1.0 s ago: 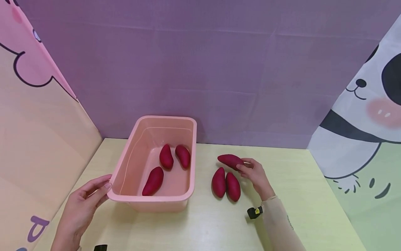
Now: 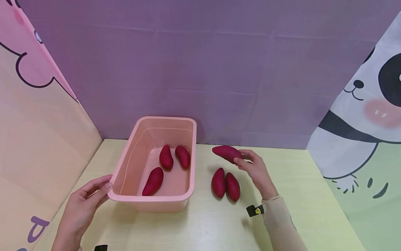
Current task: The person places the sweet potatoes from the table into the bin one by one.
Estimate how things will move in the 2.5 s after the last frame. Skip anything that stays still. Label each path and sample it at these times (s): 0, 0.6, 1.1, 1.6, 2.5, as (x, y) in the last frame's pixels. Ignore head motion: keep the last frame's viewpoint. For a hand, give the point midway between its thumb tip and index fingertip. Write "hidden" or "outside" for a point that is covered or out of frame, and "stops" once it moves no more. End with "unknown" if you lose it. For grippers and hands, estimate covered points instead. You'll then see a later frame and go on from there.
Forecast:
red sweet potato: (227, 154) (225, 149) (219, 146) (210, 142) (185, 136)
right hand: (230, 155) (227, 151) (222, 147) (213, 143) (191, 136)

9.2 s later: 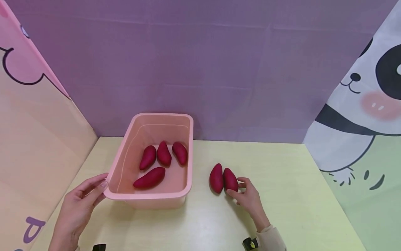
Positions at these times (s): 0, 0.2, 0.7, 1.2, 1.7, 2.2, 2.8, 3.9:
red sweet potato: (231, 182) (231, 181) (232, 181) (233, 180) (234, 174) (230, 166) (224, 152) (190, 129)
right hand: (226, 183) (227, 183) (229, 183) (231, 181) (233, 175) (231, 168) (225, 154) (194, 131)

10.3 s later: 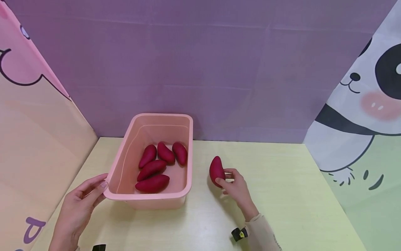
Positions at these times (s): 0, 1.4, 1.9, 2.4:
red sweet potato: (217, 172) (208, 146) (190, 134) (163, 126)
right hand: (213, 174) (205, 149) (188, 139) (163, 130)

